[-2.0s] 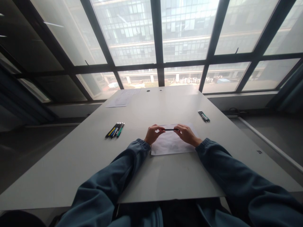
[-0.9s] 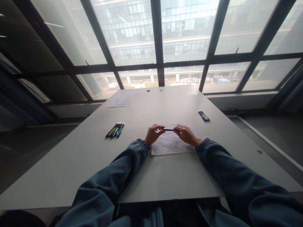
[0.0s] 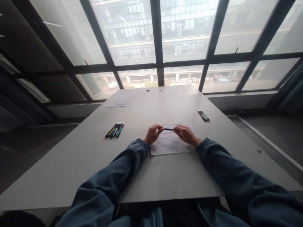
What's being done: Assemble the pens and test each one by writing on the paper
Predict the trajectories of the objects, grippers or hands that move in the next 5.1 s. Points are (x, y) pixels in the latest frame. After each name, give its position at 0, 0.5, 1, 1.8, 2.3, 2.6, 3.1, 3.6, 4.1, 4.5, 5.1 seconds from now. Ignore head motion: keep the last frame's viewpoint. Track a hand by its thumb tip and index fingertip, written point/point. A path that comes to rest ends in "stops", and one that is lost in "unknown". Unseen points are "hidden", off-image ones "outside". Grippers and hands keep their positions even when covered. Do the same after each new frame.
black pen: (170, 130) (170, 129) (170, 130) (170, 130) (170, 130) (171, 131) (171, 130) (172, 128) (172, 128) (175, 130) (184, 126)
right hand: (174, 131)/(173, 131) (174, 130)/(174, 131) (174, 131)/(174, 132) (174, 131)/(174, 132) (174, 131)/(174, 132) (174, 131)/(174, 132) (174, 130)/(174, 130) (176, 125)/(178, 121) (178, 123)/(176, 121) (175, 127)/(172, 126) (176, 126)/(177, 126)

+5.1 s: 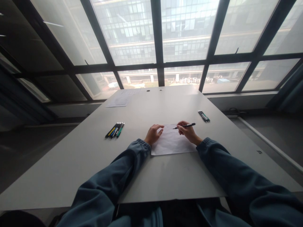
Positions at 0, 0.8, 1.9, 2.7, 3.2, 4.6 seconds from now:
black pen: (185, 126) (182, 128) (182, 127) (179, 131) (175, 129) (170, 126)
left hand: (163, 130)/(165, 127) (167, 136)/(169, 131) (168, 136)/(169, 131) (169, 135)/(169, 134) (168, 132)/(167, 133) (162, 126)/(161, 126)
right hand: (177, 126)/(177, 126) (173, 131)/(176, 133) (174, 130)/(177, 132) (172, 135)/(170, 133) (177, 126)/(173, 125) (177, 126)/(175, 125)

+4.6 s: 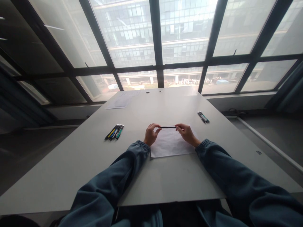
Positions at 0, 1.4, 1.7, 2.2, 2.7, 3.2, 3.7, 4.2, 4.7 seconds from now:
black pen: (169, 127) (169, 127) (169, 128) (169, 128) (168, 127) (168, 128) (168, 129) (194, 116) (200, 119)
right hand: (177, 127)/(175, 127) (178, 126)/(176, 129) (178, 126)/(181, 133) (178, 126)/(178, 133) (176, 128)/(175, 128) (175, 129)/(174, 130) (174, 131)/(174, 131) (196, 119)/(197, 119) (201, 123)/(203, 124)

